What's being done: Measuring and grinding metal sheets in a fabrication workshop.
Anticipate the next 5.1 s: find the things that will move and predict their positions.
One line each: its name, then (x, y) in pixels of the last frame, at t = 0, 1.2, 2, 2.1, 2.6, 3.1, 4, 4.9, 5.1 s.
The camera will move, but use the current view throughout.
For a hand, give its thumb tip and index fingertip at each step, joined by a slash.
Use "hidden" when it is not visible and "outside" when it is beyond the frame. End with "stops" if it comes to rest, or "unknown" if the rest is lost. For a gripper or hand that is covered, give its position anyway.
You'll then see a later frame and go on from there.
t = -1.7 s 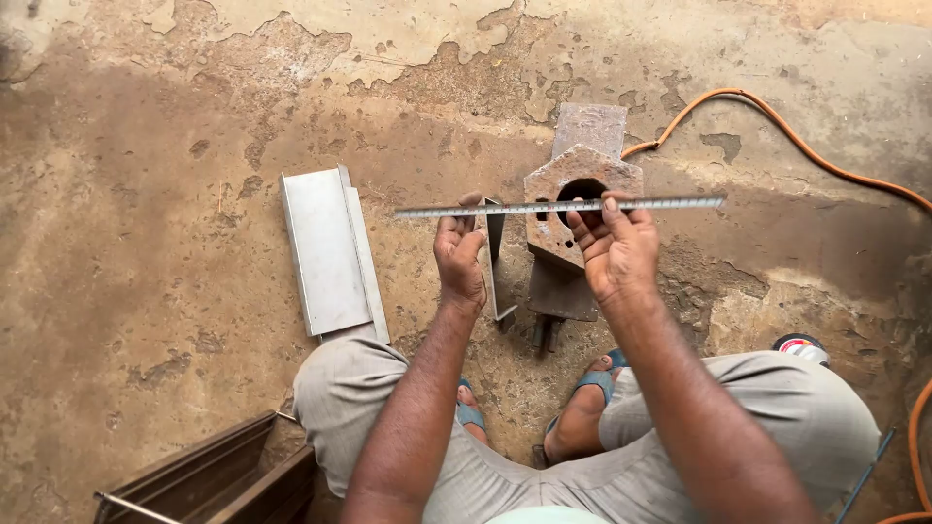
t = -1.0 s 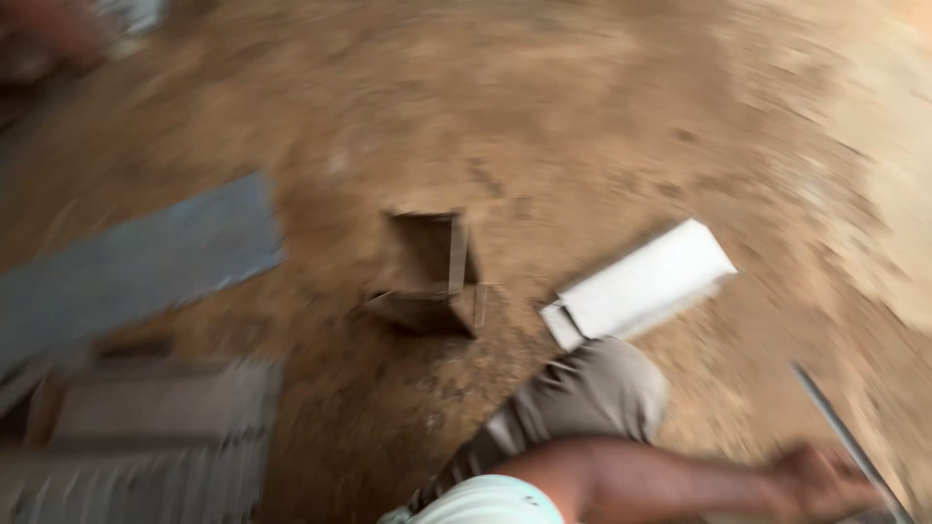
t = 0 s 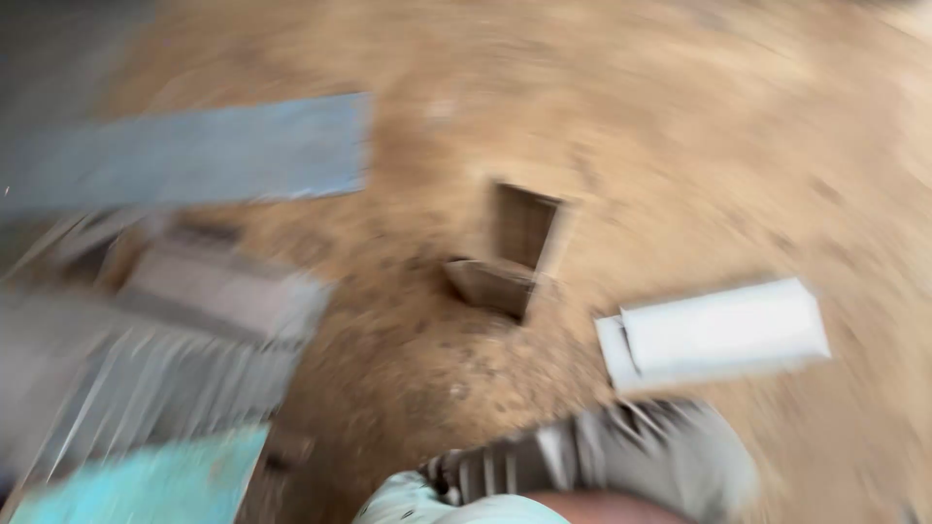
left hand: (840, 422)/(824, 424) outside outside outside outside outside outside stops

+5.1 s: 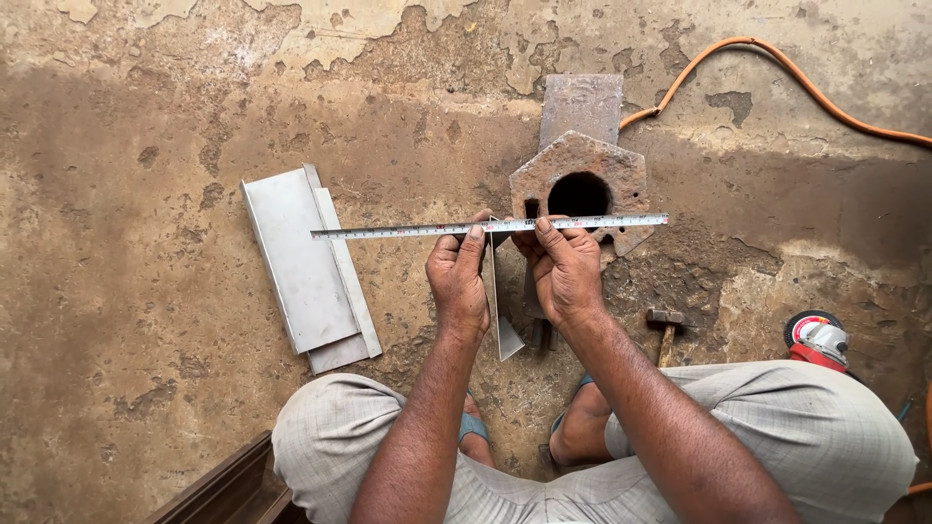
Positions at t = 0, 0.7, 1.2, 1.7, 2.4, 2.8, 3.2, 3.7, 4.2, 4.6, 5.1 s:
steel measuring strip: (489, 227) (502, 245) (498, 267) stops
folded sheet metal channel: (501, 291) (499, 249) (500, 221) stops
left hand: (474, 230)/(484, 220) (482, 250)/(483, 235) (481, 270)/(484, 269) stops
right hand: (545, 223)/(538, 226) (549, 242)/(542, 245) (548, 256)/(544, 259) stops

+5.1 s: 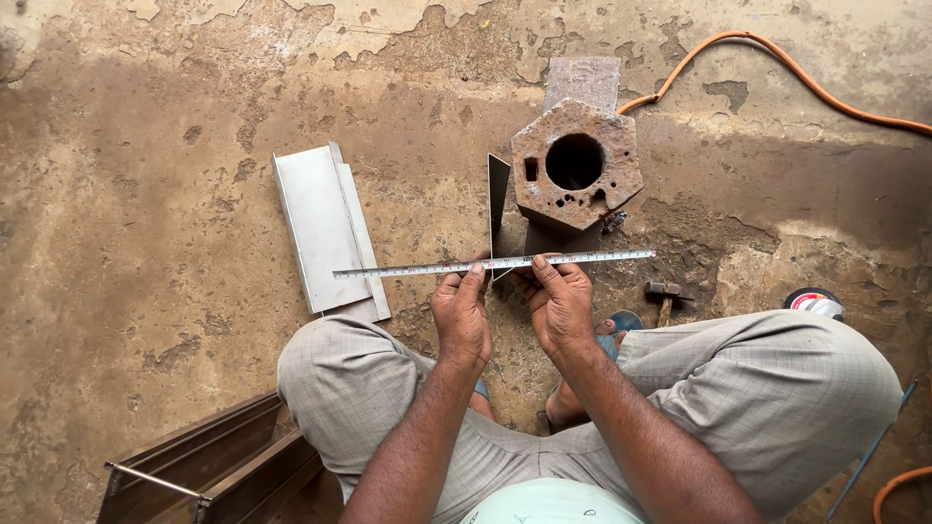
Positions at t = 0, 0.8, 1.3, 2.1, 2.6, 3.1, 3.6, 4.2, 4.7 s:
steel measuring strip: (495, 263) (493, 262) (538, 221) (628, 214) (685, 166) (631, 139) (583, 173) (545, 95) (539, 113)
folded sheet metal channel: (497, 218) (495, 216) (450, 234) (397, 301) (489, 284) (510, 324) (520, 309) (519, 256) (518, 255)
left hand: (475, 268)/(480, 262) (472, 266)/(479, 260) (471, 273)/(436, 252) (332, 273)/(297, 253) (394, 191)/(366, 158) (453, 227)/(443, 211) (454, 206)/(444, 192) (429, 135)/(424, 131) (446, 143)/(444, 146)
right hand: (541, 259)/(537, 260) (541, 257)/(536, 258) (558, 228)/(552, 229) (630, 217)/(620, 199) (613, 153)/(600, 137) (664, 143)/(645, 138) (611, 170)/(606, 171) (573, 85)/(560, 84) (569, 103)/(559, 109)

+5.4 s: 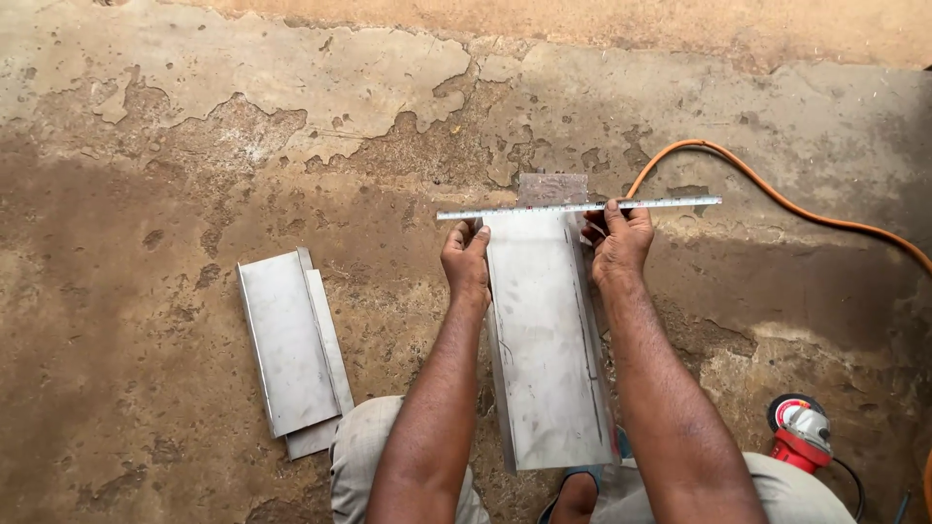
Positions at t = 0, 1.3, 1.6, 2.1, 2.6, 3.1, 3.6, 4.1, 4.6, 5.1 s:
steel measuring strip: (580, 208) (563, 217) (562, 218) (562, 222) (561, 222) (560, 223) (563, 220) (558, 221) (555, 219) (617, 198)
folded sheet metal channel: (546, 342) (544, 353) (544, 353) (545, 357) (544, 360) (543, 359) stops
right hand: (611, 201)/(612, 202) (606, 212)/(607, 212) (606, 213)/(607, 214) (608, 217)/(608, 216) (609, 217)/(608, 218) (606, 219)/(606, 219) (609, 216)/(610, 217) (606, 218)/(606, 218) (604, 216)/(605, 216) (664, 201)/(651, 193)

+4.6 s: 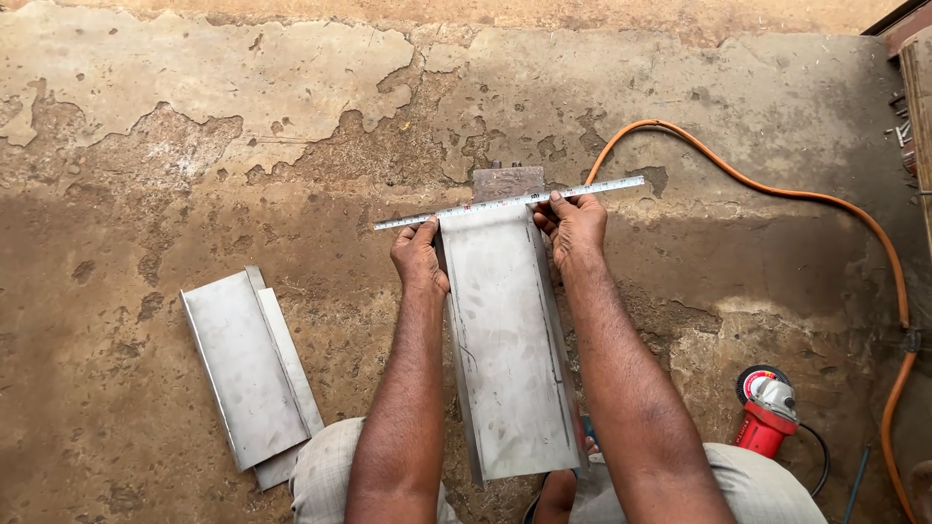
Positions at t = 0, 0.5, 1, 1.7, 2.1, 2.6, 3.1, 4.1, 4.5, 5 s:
steel measuring strip: (510, 202) (568, 175) (584, 235) (567, 236) (593, 225) (534, 170) (505, 201) stops
left hand: (432, 219)/(428, 222) (428, 218)/(421, 215) (454, 225)/(438, 232) (442, 225)/(438, 233) (446, 218)/(433, 228) (435, 220)/(429, 199) (425, 211)/(426, 216) stops
right hand: (557, 194)/(558, 194) (612, 174)/(599, 168) (525, 195)/(549, 193) (526, 206)/(536, 217) (538, 180)/(552, 188) (586, 155)/(585, 150) (557, 187)/(559, 186) stops

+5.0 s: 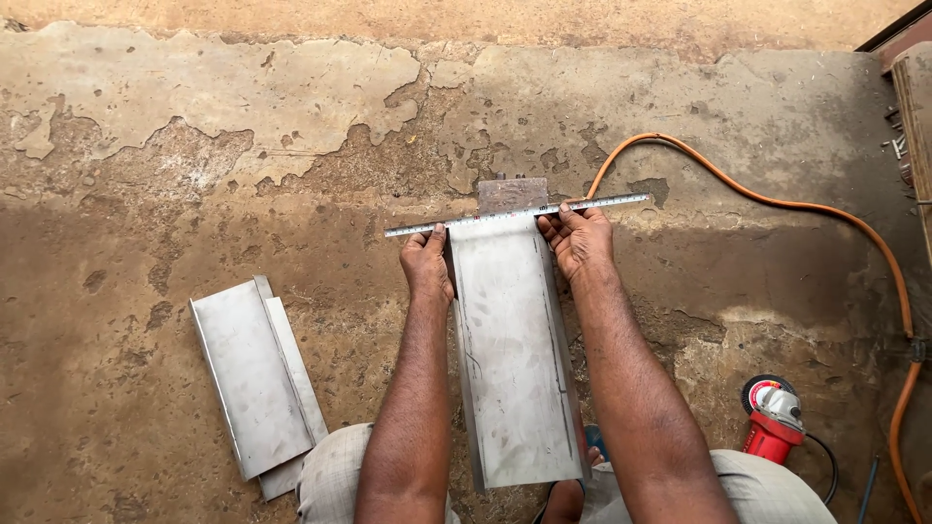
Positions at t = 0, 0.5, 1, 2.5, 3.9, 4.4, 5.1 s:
steel measuring strip: (517, 215) (523, 216) (524, 219) (518, 232) (571, 320) (583, 332) (580, 337)
folded sheet metal channel: (514, 351) (511, 352) (512, 352) (508, 364) (586, 297) stops
left hand: (438, 226)/(440, 231) (443, 225)/(445, 231) (444, 227)/(447, 233) (442, 251)/(444, 255) (492, 323)/(492, 328) (498, 335)/(500, 342) (496, 341)/(499, 348)
right hand: (566, 202)/(566, 204) (570, 204)/(571, 205) (571, 207)/(572, 206) (565, 225)/(567, 223) (619, 316)/(624, 315) (632, 324)/(635, 323) (632, 332)/(633, 327)

